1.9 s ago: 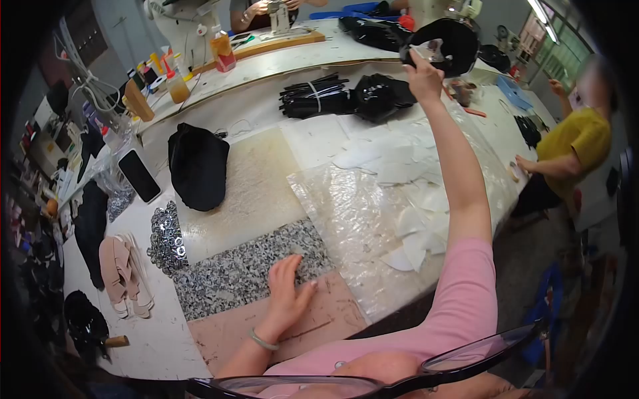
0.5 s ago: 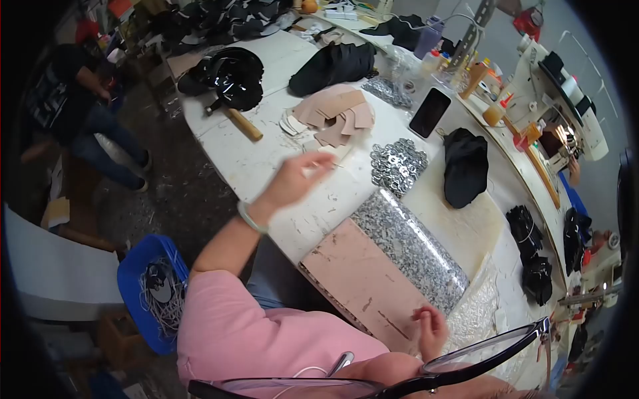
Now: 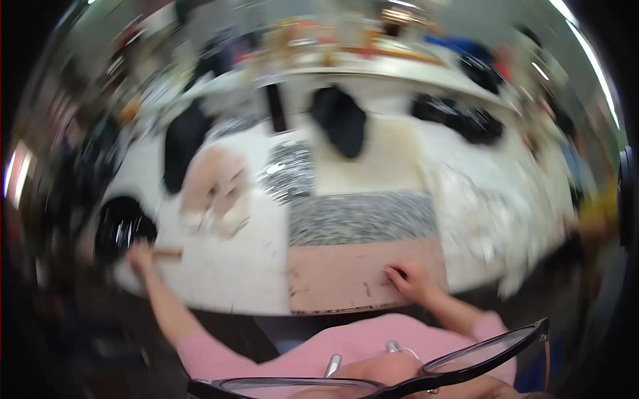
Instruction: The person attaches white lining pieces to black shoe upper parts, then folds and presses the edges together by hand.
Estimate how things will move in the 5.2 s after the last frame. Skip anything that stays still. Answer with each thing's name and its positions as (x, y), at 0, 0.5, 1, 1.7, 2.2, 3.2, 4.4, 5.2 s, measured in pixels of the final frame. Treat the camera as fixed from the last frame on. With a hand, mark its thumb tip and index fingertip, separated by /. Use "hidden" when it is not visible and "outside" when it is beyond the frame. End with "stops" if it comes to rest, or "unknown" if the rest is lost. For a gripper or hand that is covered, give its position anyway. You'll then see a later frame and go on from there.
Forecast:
glossy black shoe upper: (124, 227) (91, 205) (382, 232) (390, 247) (384, 246) (361, 245) (355, 242) (342, 229)
white half-round toe lining piece: hidden hidden (511, 229) (508, 227) (549, 220) (359, 286) (352, 278) (320, 184)
left hand: (144, 242)/(138, 241) (95, 217)/(89, 218) (399, 279)/(403, 264) (411, 292)/(419, 276) (410, 289)/(415, 272) (343, 279)/(336, 266) (331, 267)/(330, 256) (394, 216)/(410, 226)
right hand: (387, 273)/(388, 269) (422, 262)/(419, 256) (514, 244)/(515, 227) (507, 236)/(510, 230) (569, 224)/(566, 221) (386, 289)/(394, 265) (399, 274)/(398, 266) (464, 173)/(467, 170)

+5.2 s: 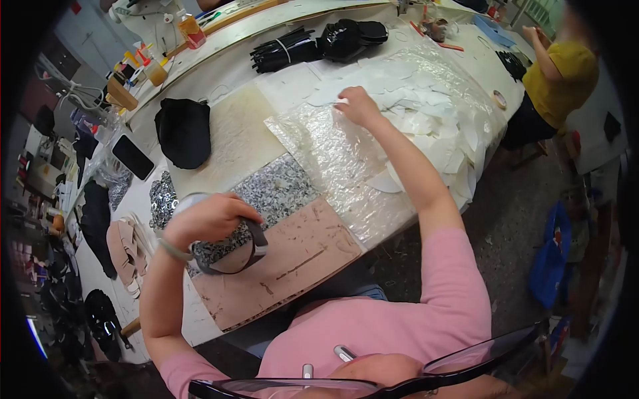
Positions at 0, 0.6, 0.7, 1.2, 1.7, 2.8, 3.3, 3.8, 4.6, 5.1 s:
glossy black shoe upper: (225, 237) (223, 228) (219, 227) (219, 227) (219, 227) (219, 227) (239, 220) (237, 232) (242, 243) (229, 273)
white half-round toe lining piece: (192, 204) (202, 212) (202, 213) (202, 213) (202, 213) (202, 213) (207, 219) (216, 210) (222, 218) (198, 246)
long white heel lining piece: (329, 96) (383, 51) (391, 50) (342, 100) (359, 104) (317, 172) (276, 255) (263, 277) (268, 286) (257, 306)
left hand: (230, 222)/(257, 221) (272, 222)/(292, 202) (283, 217)/(295, 195) (340, 107)/(328, 96) (346, 97)/(340, 95) (279, 163)/(279, 149) (256, 269)/(254, 254) (236, 292)/(249, 271) (258, 300)/(260, 292) (256, 322)/(260, 321)
right hand: (336, 107)/(341, 100) (403, 39)/(398, 45) (410, 42)/(401, 46) (349, 110)/(347, 104) (363, 93)/(367, 78) (319, 172)/(311, 155) (278, 251)/(275, 230) (266, 274)/(260, 254) (271, 288)/(266, 270) (256, 306)/(244, 254)

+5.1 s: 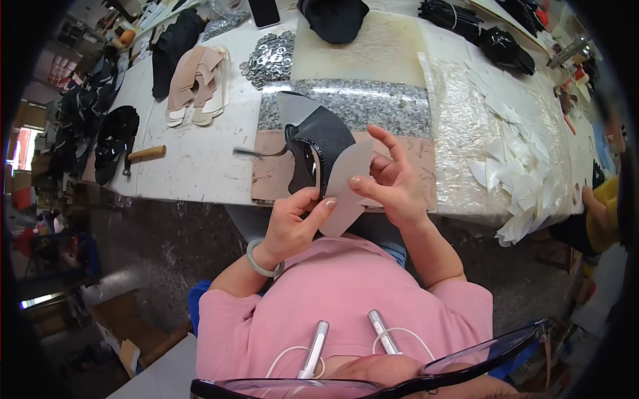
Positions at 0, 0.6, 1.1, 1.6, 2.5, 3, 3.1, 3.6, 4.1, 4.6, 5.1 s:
glossy black shoe upper: (315, 145) (295, 146) (276, 156) (293, 156) (283, 155) (291, 145) (289, 139) (295, 118) (298, 124) (327, 103) (334, 118)
white half-round toe lining piece: (294, 105) (280, 105) hidden hidden hidden hidden hidden hidden hidden hidden hidden
long white heel lining piece: (345, 187) (316, 181) (298, 179) (305, 181) (316, 188) (325, 167) (323, 162) (320, 140) (302, 140) hidden hidden
left hand: (330, 203)/(330, 206) (312, 193)/(316, 177) (297, 179)/(302, 171) (290, 175)/(304, 163) (319, 182)/(317, 172) (320, 164)/(324, 158) (318, 158)/(324, 155) (313, 133)/(312, 132) (302, 143)/(301, 150) (277, 134)/(282, 92) (291, 135)/(279, 99)
right hand: (355, 183)/(367, 131) (320, 175)/(331, 121) (325, 193)/(333, 191) (332, 196)/(337, 196) (336, 192)/(344, 193) (335, 166)/(343, 170) (336, 162)/(343, 166) (327, 136)/(337, 123) (321, 136)/(320, 126) (325, 137)/(320, 108) (370, 132)/(357, 96)

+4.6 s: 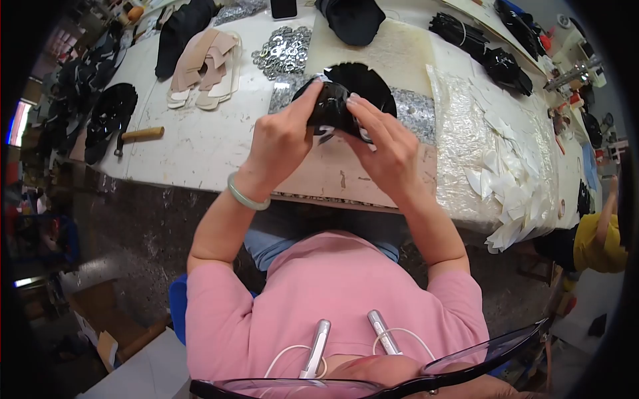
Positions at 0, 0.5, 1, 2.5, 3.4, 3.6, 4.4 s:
glossy black shoe upper: (344, 100) (354, 115) (382, 123) (322, 124) (312, 139) stops
white half-round toe lining piece: hidden hidden (351, 173) (361, 131) (345, 129) (342, 126) (348, 129)
black fabric lining piece: (352, 18) (352, 18) (352, 18) (352, 18) (326, 4) (327, 5) (333, 6)
left hand: (302, 121)/(317, 80) (313, 125)/(312, 87) (332, 143)/(340, 119) (256, 120)/(276, 111) (261, 153)/(276, 142) stops
right hand: (352, 130)/(355, 101) (395, 130)/(394, 94) (425, 123)/(437, 84) (351, 42)/(357, 40) outside/(339, 8) (326, 0)/(335, 8) outside/(349, 2)

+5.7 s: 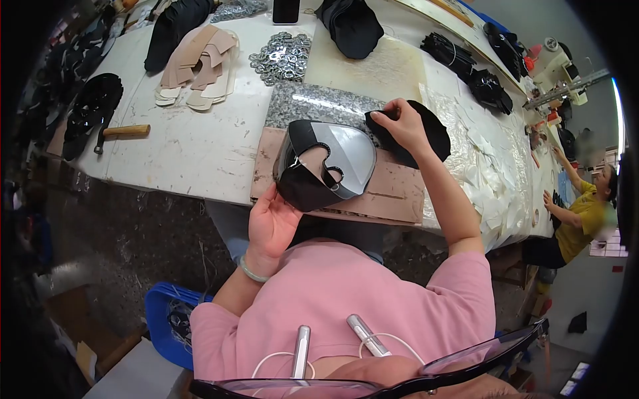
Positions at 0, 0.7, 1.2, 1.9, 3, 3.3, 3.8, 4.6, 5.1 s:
glossy black shoe upper: (323, 166) (379, 159) (399, 171) (430, 169) (435, 172) (435, 171) (433, 170) (424, 177) (430, 181)
black fabric lining piece: (411, 135) (410, 128) (412, 191) (425, 177) (414, 150) (414, 150) (414, 154) (407, 165) (410, 167)
left hand: (270, 184)/(286, 172) (344, 157)/(363, 151) (382, 178)/(381, 176) (414, 182)/(422, 181) (430, 180)/(435, 189) (429, 180)/(434, 190) (424, 213)/(428, 194) (404, 219)/(410, 194) (408, 213)/(412, 188)
right hand: (378, 112)/(384, 110) (380, 191)/(383, 173) (410, 226)/(413, 199) (450, 223)/(452, 188) (444, 208)/(459, 186) (444, 208)/(458, 186) (436, 215)/(451, 190) (418, 229)/(431, 182) (422, 223)/(425, 190)

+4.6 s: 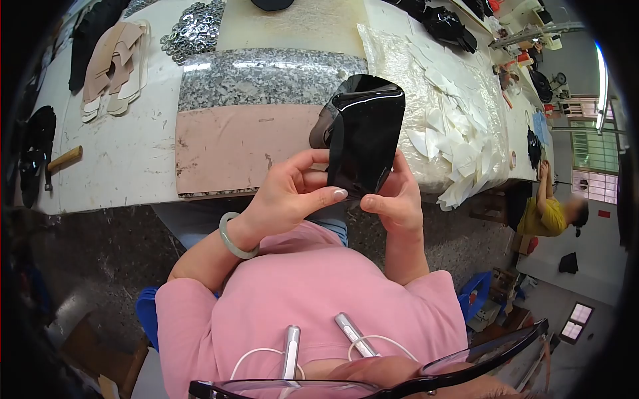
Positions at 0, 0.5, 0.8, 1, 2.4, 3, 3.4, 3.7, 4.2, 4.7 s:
glossy black shoe upper: (361, 135) (369, 139) (368, 135) (372, 137) (340, 141) (340, 148) (345, 150) (338, 158) (303, 143) (279, 124)
black fabric lining piece: (329, 125) (334, 126) (331, 123) (336, 128) (322, 141) (330, 158) (335, 161) (328, 167) (348, 114) (300, 145)
left hand: (339, 194)/(344, 160) (343, 186)/(347, 151) (345, 186)/(350, 150) (350, 199)/(357, 168) (317, 208)/(311, 199) (311, 217)/(309, 210) (323, 216)/(318, 207) (314, 212)/(310, 209) (256, 121)/(278, 132) (225, 120)/(214, 106)
right hand: (361, 203)/(375, 138) (364, 196)/(367, 150) (366, 190)/(369, 147) (380, 188)/(379, 144) (343, 213)/(372, 151) (355, 184)/(355, 172) (354, 193)/(357, 175) (357, 201)/(351, 176) (316, 160)/(321, 137) (243, 102)/(254, 100)

